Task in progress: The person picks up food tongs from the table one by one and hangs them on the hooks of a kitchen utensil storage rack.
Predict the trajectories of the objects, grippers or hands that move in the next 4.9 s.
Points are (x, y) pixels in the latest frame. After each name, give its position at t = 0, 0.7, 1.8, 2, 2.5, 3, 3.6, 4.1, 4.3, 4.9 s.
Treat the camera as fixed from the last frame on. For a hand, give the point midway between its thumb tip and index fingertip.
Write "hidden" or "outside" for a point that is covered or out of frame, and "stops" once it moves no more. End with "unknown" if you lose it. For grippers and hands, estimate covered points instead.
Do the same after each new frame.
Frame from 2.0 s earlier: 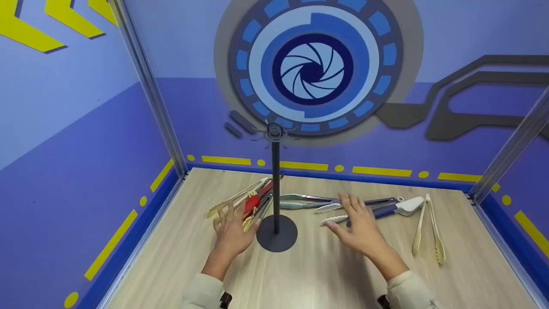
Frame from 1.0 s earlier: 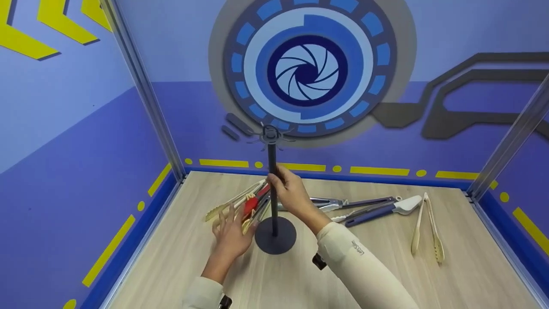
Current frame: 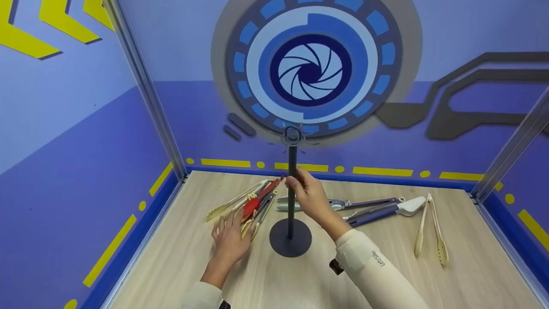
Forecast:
black utensil rack: (292, 197) (316, 198) (325, 201) stops
left hand: (251, 220) (253, 225) (252, 228) (253, 227) (255, 228) stops
right hand: (290, 179) (316, 182) (327, 184) (326, 183) (367, 143) (337, 130) (333, 140) stops

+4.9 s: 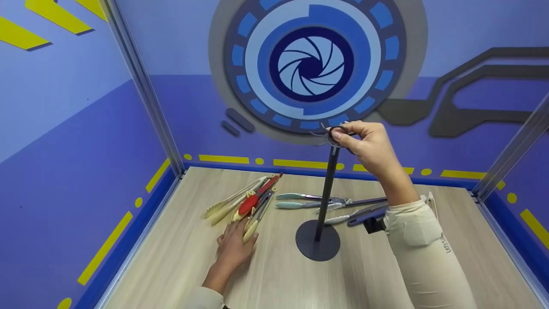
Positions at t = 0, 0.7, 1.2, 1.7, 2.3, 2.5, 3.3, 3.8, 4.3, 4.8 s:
yellow silicone and steel tongs: (258, 215) (260, 212) (261, 211) (261, 211) (263, 209) (264, 211) (265, 198) (275, 179) (283, 175) (285, 170)
left hand: (256, 228) (259, 225) (259, 223) (258, 224) (258, 225) (259, 225) (260, 218) (274, 202) (282, 198) (284, 193)

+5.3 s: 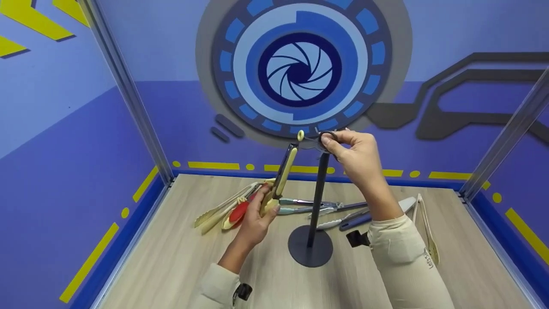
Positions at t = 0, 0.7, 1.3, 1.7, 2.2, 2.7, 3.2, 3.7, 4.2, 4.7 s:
yellow silicone and steel tongs: (282, 175) (287, 176) (293, 176) (296, 177) (299, 178) (301, 178) (305, 181) (309, 179) stops
left hand: (280, 198) (284, 199) (290, 200) (293, 201) (295, 202) (296, 202) (295, 202) (283, 220) (275, 233) (270, 234)

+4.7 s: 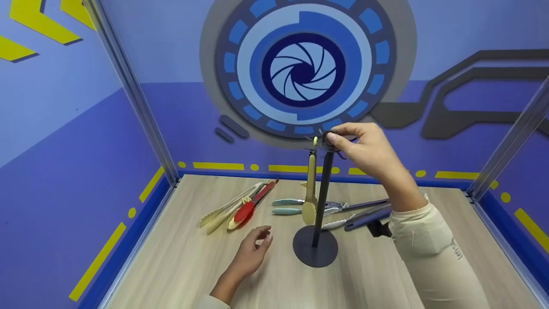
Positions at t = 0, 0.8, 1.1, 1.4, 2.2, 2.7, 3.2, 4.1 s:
yellow silicone and steel tongs: (233, 223) (233, 223) (233, 223) (233, 223) (233, 223) (233, 223) (243, 215) (257, 202)
red tongs: (253, 203) (253, 203) (253, 203) (253, 203) (253, 203) (253, 203) (257, 200) (268, 204)
left hand: (275, 234) (273, 233) (273, 233) (273, 235) (272, 237) (268, 222) (256, 209) (259, 218)

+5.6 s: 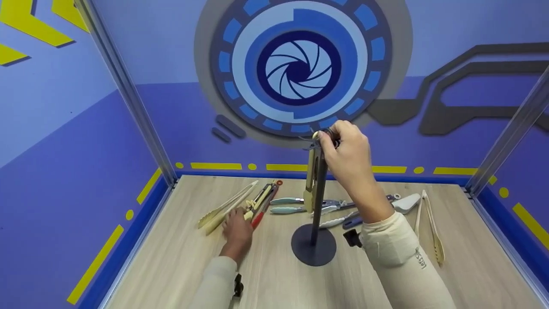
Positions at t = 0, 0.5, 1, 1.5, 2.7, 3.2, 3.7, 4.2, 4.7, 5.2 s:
yellow silicone and steel tongs: (257, 203) (258, 204) (256, 198) (254, 189) (271, 178) (279, 176) (284, 177) (287, 180) (291, 180) (297, 179)
left hand: (252, 217) (252, 219) (250, 216) (249, 216) (267, 211) (273, 210) (277, 211) (279, 213) (284, 214) (292, 213)

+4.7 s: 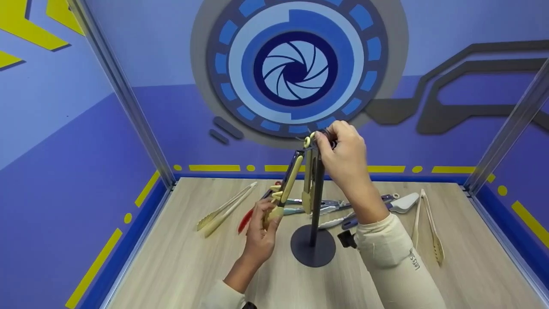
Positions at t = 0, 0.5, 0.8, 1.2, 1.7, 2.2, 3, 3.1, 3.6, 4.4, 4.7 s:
yellow silicone and steel tongs: (288, 181) (294, 181) (297, 180) (304, 182) stops
left hand: (283, 215) (291, 214) (296, 214) (294, 217) (283, 228) (266, 233) (261, 234) (261, 233) (260, 234) (262, 236) (263, 228)

